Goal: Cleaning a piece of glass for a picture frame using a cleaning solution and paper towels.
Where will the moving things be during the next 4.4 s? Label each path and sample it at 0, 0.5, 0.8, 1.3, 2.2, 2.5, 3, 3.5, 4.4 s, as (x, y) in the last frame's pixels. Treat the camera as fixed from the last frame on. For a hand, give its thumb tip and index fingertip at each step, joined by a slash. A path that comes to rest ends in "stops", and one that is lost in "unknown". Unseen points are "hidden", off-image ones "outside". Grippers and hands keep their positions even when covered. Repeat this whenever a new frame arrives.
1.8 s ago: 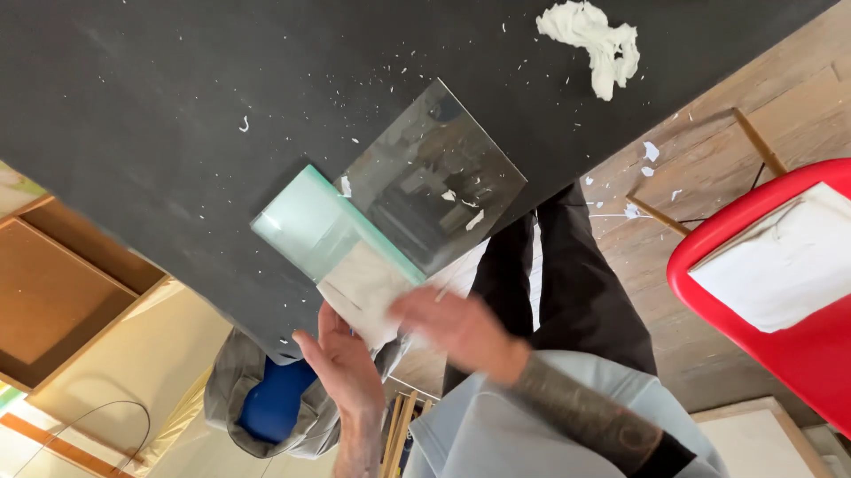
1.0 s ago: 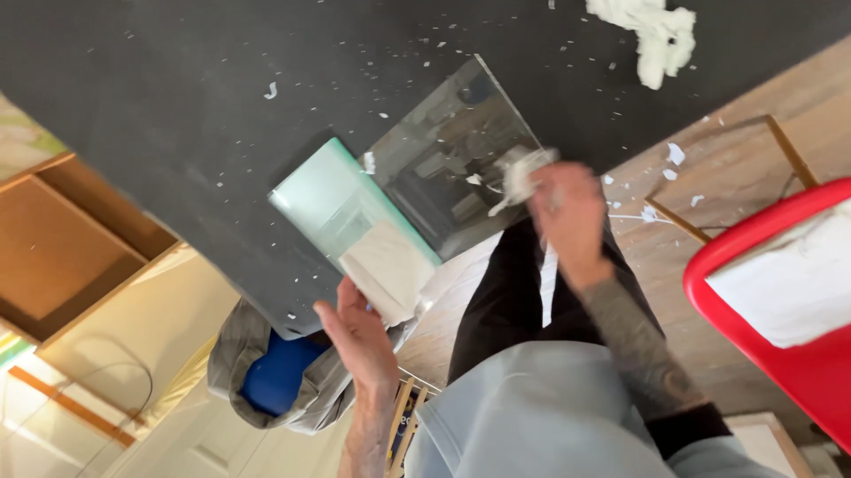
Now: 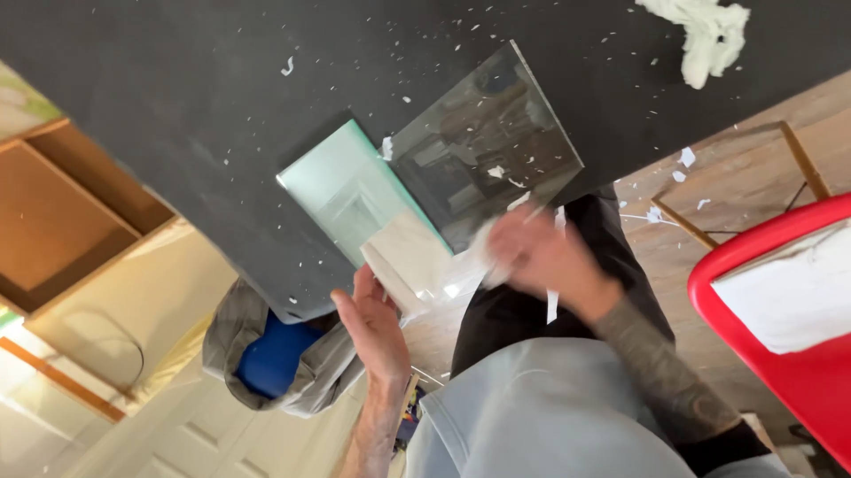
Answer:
clear glass pane: (461, 181) (467, 182) (464, 181) (469, 184) (465, 190) (466, 190) (458, 189) (446, 192) (421, 184)
folded paper towel: (407, 259) (408, 260) (409, 261) (409, 260) (411, 264) (411, 263) (402, 260) (402, 258) (388, 226)
crumpled paper towel: (492, 246) (458, 229) (506, 203) (484, 232) (530, 61) (636, 239) (586, 110) outside outside
left hand: (336, 297)/(379, 256) (340, 296)/(385, 254) (340, 300)/(386, 257) (339, 295)/(385, 255) (346, 299)/(384, 261) (349, 293)/(387, 258) (338, 293)/(381, 257) (380, 275)/(384, 257) (380, 231)/(375, 217)
right hand: (502, 256)/(495, 251) (458, 270)/(455, 268) (498, 243)/(494, 239) (501, 255)/(483, 239) (522, 73)/(520, 66) (643, 239)/(636, 232) (593, 148)/(592, 110) outside (610, 242)/(608, 221)

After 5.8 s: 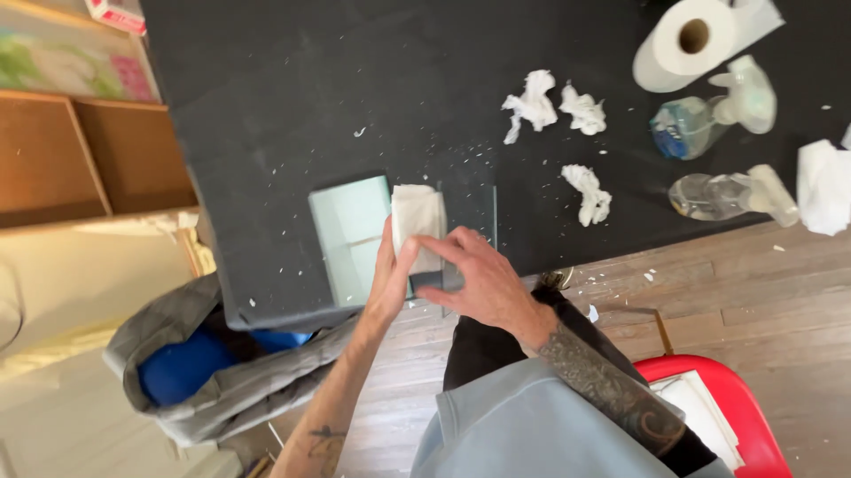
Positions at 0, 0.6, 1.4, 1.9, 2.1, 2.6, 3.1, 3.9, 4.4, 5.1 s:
clear glass pane: (459, 239) (459, 238) (453, 240) (451, 244) (454, 239) (450, 236) (444, 239) (416, 237) (421, 231) (509, 230)
folded paper towel: (418, 223) (421, 235) (417, 253) (412, 255) (414, 251) (410, 250) (403, 253) (373, 255) (376, 249) (469, 255)
crumpled paper towel: (588, 193) (588, 193) (588, 193) (588, 193) (588, 193) (588, 193) (588, 193) (588, 193) (573, 162) (568, 155)
clear spray bottle: (729, 197) (729, 197) (722, 208) (708, 212) (655, 251) (552, 303) (666, 307) (713, 183) stops
left hand: (414, 238)/(410, 207) (416, 252)/(420, 240) (396, 258)/(409, 251) (394, 257)/(408, 250) (395, 256)/(410, 249) (390, 255)/(406, 250) (386, 252)/(396, 250) (351, 254)/(369, 252) (357, 256)/(373, 263) (450, 263)/(466, 266)
right hand: (428, 281)/(433, 237) (420, 274)/(444, 239) (740, 208)/(762, 189) (716, 207)/(717, 194) (631, 241)/(631, 230) (534, 308)/(540, 296) (636, 312)/(632, 295) (664, 256)/(693, 238) (579, 194)/(576, 170) (570, 180)/(569, 151)

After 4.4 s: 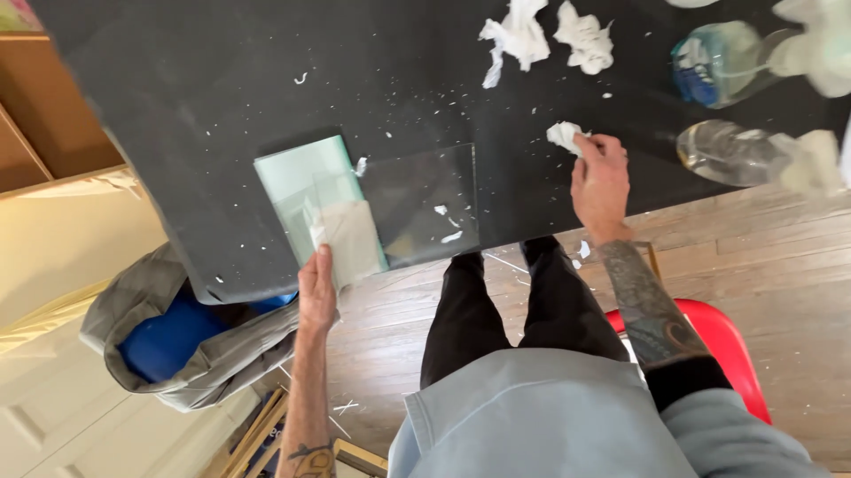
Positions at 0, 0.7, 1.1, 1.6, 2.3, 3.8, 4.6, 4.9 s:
clear glass pane: (396, 216) (494, 219) (507, 220) (506, 223) (490, 216) (508, 214) (500, 216) (508, 219)
folded paper towel: (346, 240) (449, 249) (466, 255) (467, 260) (460, 249) (467, 239) (451, 257) (459, 259)
crumpled paper towel: (569, 138) (559, 130) (594, 142) (591, 133) (388, 261) (476, 266) (436, 322) (646, 216)
left hand: (323, 252)/(344, 256) (427, 261)/(447, 261) (443, 268)/(460, 279) (439, 274)/(458, 258) (426, 274)/(442, 257) (421, 279)/(449, 268) (416, 266)/(436, 259) (427, 263)/(450, 243)
right hand: (576, 167)/(573, 140) (566, 153)/(565, 118) (610, 153)/(600, 134) (580, 141)/(589, 119) (418, 290)/(399, 258) (458, 292)/(451, 268) (441, 357)/(431, 331) (611, 219)/(620, 196)

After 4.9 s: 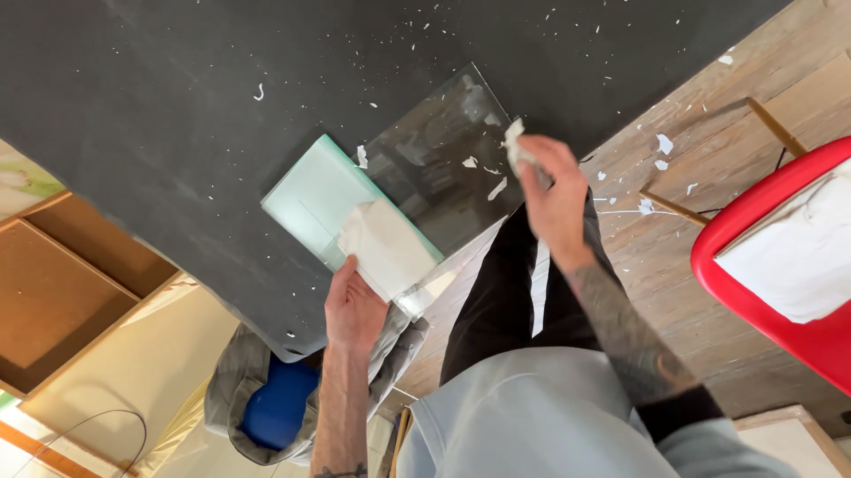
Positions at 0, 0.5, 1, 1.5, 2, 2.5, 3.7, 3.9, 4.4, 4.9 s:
clear glass pane: (425, 194) (431, 193) (428, 187) (419, 193) (401, 199) (412, 196) (411, 195) (409, 195) (411, 188) (419, 189)
folded paper towel: (386, 247) (389, 247) (385, 245) (377, 251) (362, 248) (364, 262) (364, 252) (367, 252) (369, 249) (374, 237)
crumpled paper towel: hidden hidden hidden hidden outside outside (462, 68) (448, 78) (395, 127) (251, 271)
crumpled paper towel: (519, 146) (342, 361) (469, 216) (512, 177) (557, 64) outside stops
left hand: (351, 259)/(374, 234) (350, 270)/(372, 273) (347, 260)/(371, 234) (341, 262)/(365, 236) (326, 260)/(352, 238) (326, 270)/(350, 268) (330, 273)/(357, 254) (331, 270)/(359, 249) (327, 270)/(355, 249) (338, 275)/(359, 263)
right hand: (524, 163)/(522, 136) (383, 375)/(363, 356) (487, 252)/(476, 228) (526, 208)/(522, 185) (572, 74)/(572, 48) outside (480, 87)/(467, 61) (463, 101)/(444, 74) (419, 154)/(406, 134) (326, 264)/(286, 233)

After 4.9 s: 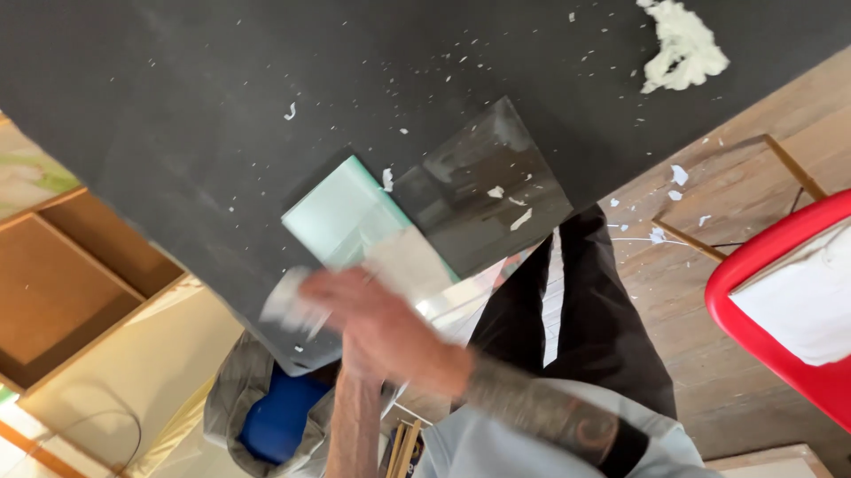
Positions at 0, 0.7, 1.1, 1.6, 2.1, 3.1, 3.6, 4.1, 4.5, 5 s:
clear glass pane: (452, 220) (447, 219) (445, 222) (435, 229) (440, 221) (440, 225) (440, 229) (446, 233) (454, 230) (461, 235)
folded paper towel: (406, 266) (402, 266) (396, 276) (391, 282) (396, 275) (394, 282) (390, 288) (397, 292) (400, 277) (396, 310)
crumpled paper towel: (293, 300) (315, 302) (515, 141) (456, 218) (336, 370) (548, 186) (499, 125) (501, 117) (279, 321) (367, 252)
left hand: (369, 302)/(389, 290) (366, 293)/(389, 273) (360, 293)/(384, 268) (355, 300)/(376, 276) (359, 293)/(386, 278) (357, 295)/(380, 275) (355, 302)/(383, 284) (360, 307)/(384, 299) (364, 317)/(375, 284) (377, 303)/(402, 280)
right hand: (365, 298)/(331, 268) (370, 328)/(338, 309) (534, 170)/(517, 141) (486, 251)/(469, 220) (406, 367)/(375, 338) (572, 211)/(556, 185) (519, 127)/(512, 111) (515, 149)/(505, 119) (356, 334)/(320, 300) (402, 268)/(388, 241)

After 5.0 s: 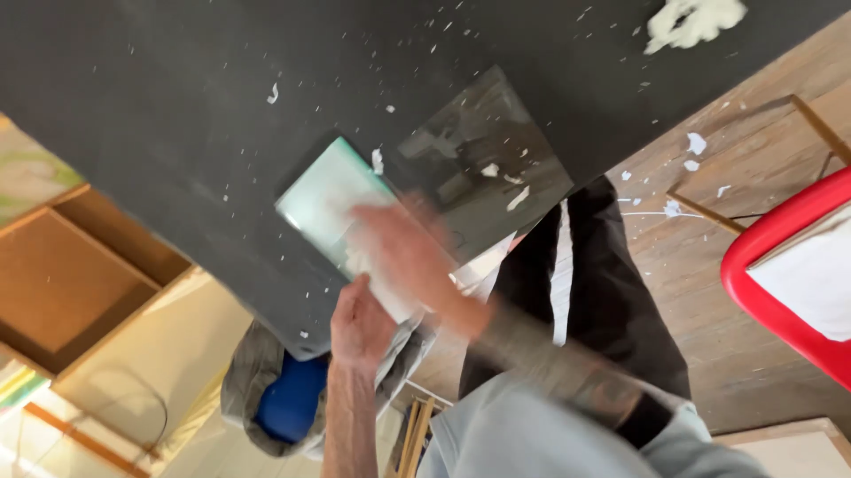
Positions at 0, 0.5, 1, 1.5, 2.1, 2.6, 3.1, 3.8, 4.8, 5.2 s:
clear glass pane: (448, 199) (439, 190) (442, 198) (440, 198) (438, 195) (437, 195) (426, 197) (436, 198) stops
folded paper towel: (383, 279) (388, 252) (392, 260) (389, 262) (390, 258) (387, 259) (386, 243) (389, 259) stops
crumpled paper towel: (348, 219) (442, 101) (483, 79) (496, 87) (495, 76) (461, 104) (262, 264) (514, 114) (480, 138) (457, 167)
right hand: (385, 234)/(368, 206) (455, 151)/(438, 115) (496, 121)/(481, 88) (506, 132)/(487, 94) (510, 116)/(495, 83) (481, 155)/(463, 120) (356, 266)/(325, 257) (520, 165)/(505, 132) (489, 178)/(478, 161) (461, 228)/(434, 200)

